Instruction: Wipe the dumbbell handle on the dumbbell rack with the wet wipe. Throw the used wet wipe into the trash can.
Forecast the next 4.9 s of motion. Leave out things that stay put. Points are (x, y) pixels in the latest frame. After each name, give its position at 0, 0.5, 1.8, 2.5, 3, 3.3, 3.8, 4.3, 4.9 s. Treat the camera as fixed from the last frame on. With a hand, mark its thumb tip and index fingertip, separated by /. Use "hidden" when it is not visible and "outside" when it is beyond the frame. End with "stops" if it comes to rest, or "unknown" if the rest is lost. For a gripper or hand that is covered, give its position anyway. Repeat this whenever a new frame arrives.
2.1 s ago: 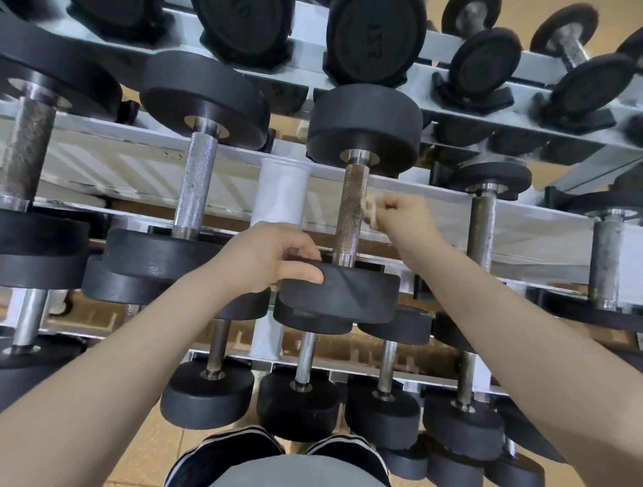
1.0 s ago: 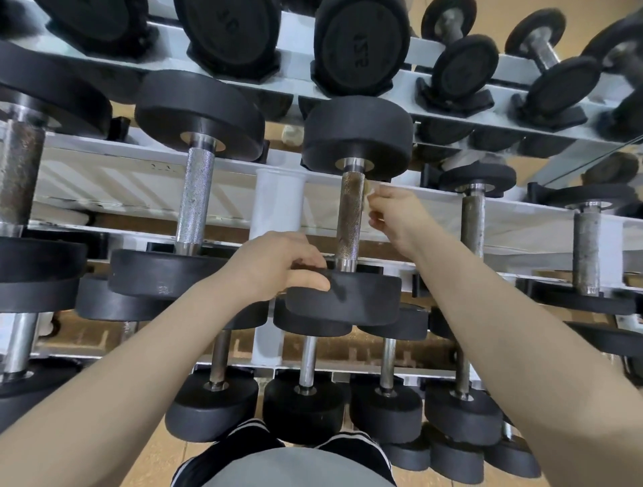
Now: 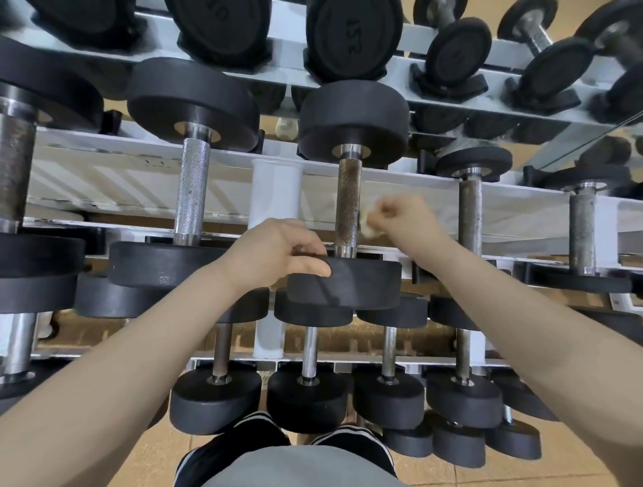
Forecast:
brown-stained wet wipe: (368, 225) (331, 246) (345, 183) (361, 203) (367, 235) (352, 180) (347, 170) (352, 247) (403, 293)
left hand: (333, 270)/(328, 257) (326, 267)/(327, 252) (317, 270)/(328, 249) (318, 268)/(330, 250) (318, 267)/(327, 250) (318, 267)/(327, 248) (315, 269)/(325, 250) (315, 266)/(321, 244) (390, 300)/(401, 268)
right hand: (372, 218)/(370, 228) (353, 252)/(338, 256) (360, 185)/(347, 177) (353, 213)/(339, 197) (374, 228)/(365, 229) (362, 179)/(350, 178) (362, 167)/(344, 166) (362, 254)/(351, 258) (410, 279)/(405, 288)

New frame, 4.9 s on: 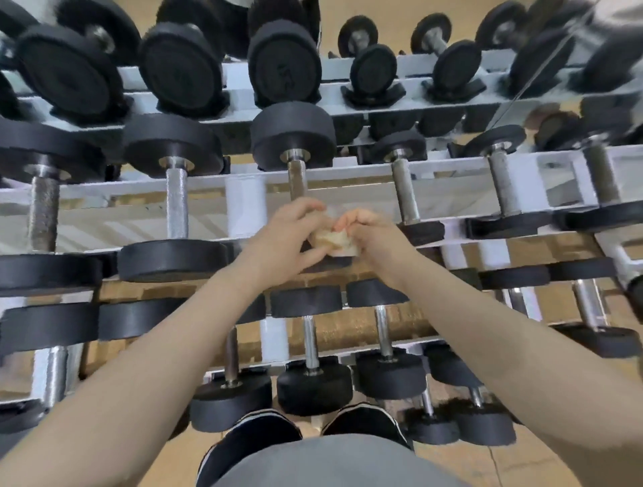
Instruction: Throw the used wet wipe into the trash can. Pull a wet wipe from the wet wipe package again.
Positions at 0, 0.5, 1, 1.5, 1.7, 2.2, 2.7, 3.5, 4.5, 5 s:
brown-stained wet wipe: (337, 241) (335, 375) outside outside outside outside outside outside hidden hidden
left hand: (327, 246)/(332, 223) (336, 366)/(326, 377) outside outside outside outside outside outside outside outside
right hand: (344, 232)/(333, 233) (383, 376)/(374, 372) outside outside outside outside outside outside outside outside

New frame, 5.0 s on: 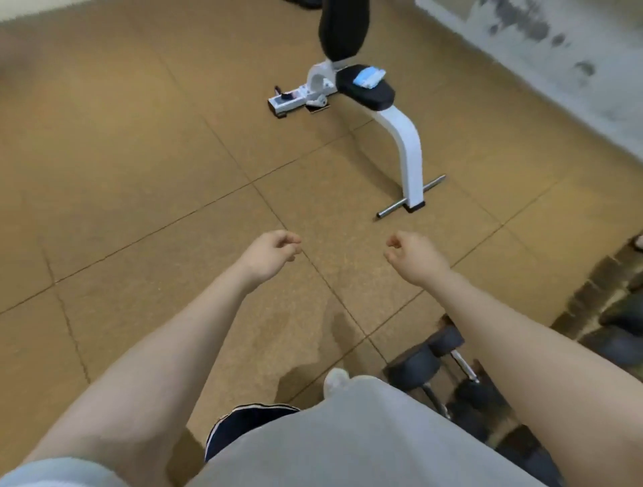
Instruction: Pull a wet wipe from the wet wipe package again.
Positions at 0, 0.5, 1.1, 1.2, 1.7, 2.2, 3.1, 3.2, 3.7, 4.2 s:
blue and white wet wipe package: (370, 77) (370, 77) (370, 77) (370, 77) (369, 75) (367, 91) stops
left hand: (297, 247)/(302, 244) (378, 137)/(379, 138) (363, 4)/(363, 6) (364, 8)/(364, 10) (364, 63)/(362, 64) (361, 76)/(360, 71) (363, 80)/(363, 74) stops
right hand: (386, 248)/(388, 242) (431, 154)/(428, 155) (420, 41)/(416, 45) (414, 41)/(411, 44) (378, 61)/(372, 58) (370, 77)/(367, 73) (370, 79)/(371, 76) (375, 85)/(373, 80) (371, 83)/(371, 79) (371, 75)/(369, 78)

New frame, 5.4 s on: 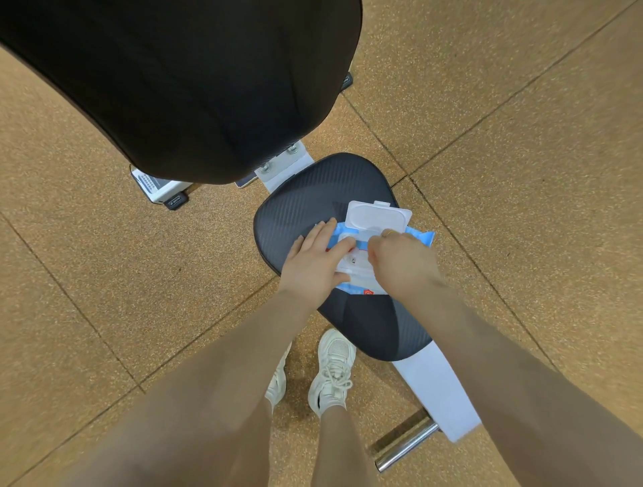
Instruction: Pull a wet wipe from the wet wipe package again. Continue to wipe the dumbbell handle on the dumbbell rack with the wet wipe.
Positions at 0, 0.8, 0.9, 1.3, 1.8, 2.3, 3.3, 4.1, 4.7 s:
blue and white wet wipe package: (366, 261) (367, 261) (369, 259) (380, 247) (382, 236) (324, 253) (327, 250) (327, 250) hidden
white wet wipe: hidden (388, 235) (420, 238) (430, 244) (423, 272) (366, 257) hidden hidden hidden
left hand: (346, 267)/(352, 234) (341, 264)/(349, 233) (340, 265)/(348, 233) (372, 247)/(367, 208) (360, 277)/(354, 259) (356, 297)/(355, 253) unknown
right hand: (376, 246)/(376, 241) (410, 235)/(409, 241) (444, 223)/(437, 228) (445, 216)/(446, 221) (429, 243)/(431, 248) (380, 233)/(367, 222) unknown

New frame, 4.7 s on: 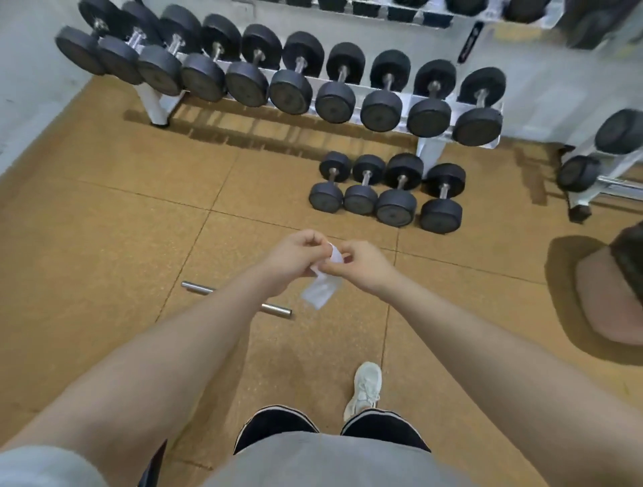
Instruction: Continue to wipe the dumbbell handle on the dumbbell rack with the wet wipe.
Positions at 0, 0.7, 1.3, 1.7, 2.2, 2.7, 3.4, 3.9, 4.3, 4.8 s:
white wet wipe: (325, 278) (421, 78) (427, 13) (439, 15) (409, 8) outside outside outside outside outside
left hand: (330, 251)/(328, 251) (412, 66)/(407, 77) (415, 13)/(412, 16) (432, 10)/(430, 13) (403, 6)/(408, 7) outside (378, 4)/outside outside outside outside
right hand: (315, 264)/(338, 273) (417, 72)/(410, 81) (442, 2)/outside (451, 4)/(444, 8) outside outside outside outside outside outside

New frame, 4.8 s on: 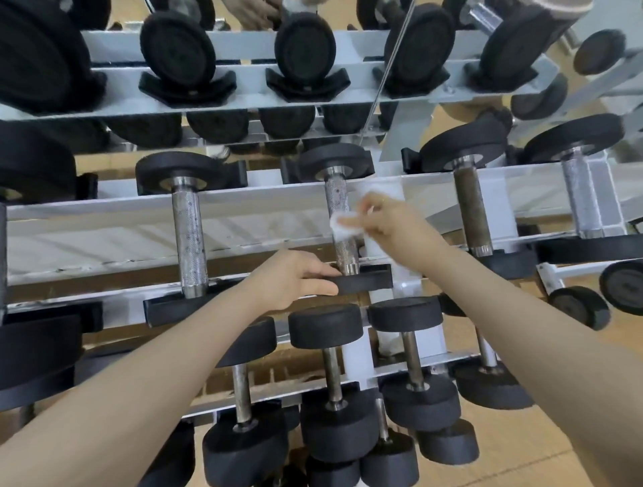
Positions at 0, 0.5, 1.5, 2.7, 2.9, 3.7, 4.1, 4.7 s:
white wet wipe: (344, 226) (345, 247) (360, 248) (324, 201) (325, 196) (348, 245) (340, 210) (354, 203)
right hand: (362, 223)/(345, 218) (363, 244)/(342, 240) (368, 247)/(372, 252) (354, 204)/(324, 200) (351, 202)/(324, 196) (371, 238)/(349, 223) (355, 226)/(336, 211) (359, 211)/(351, 205)

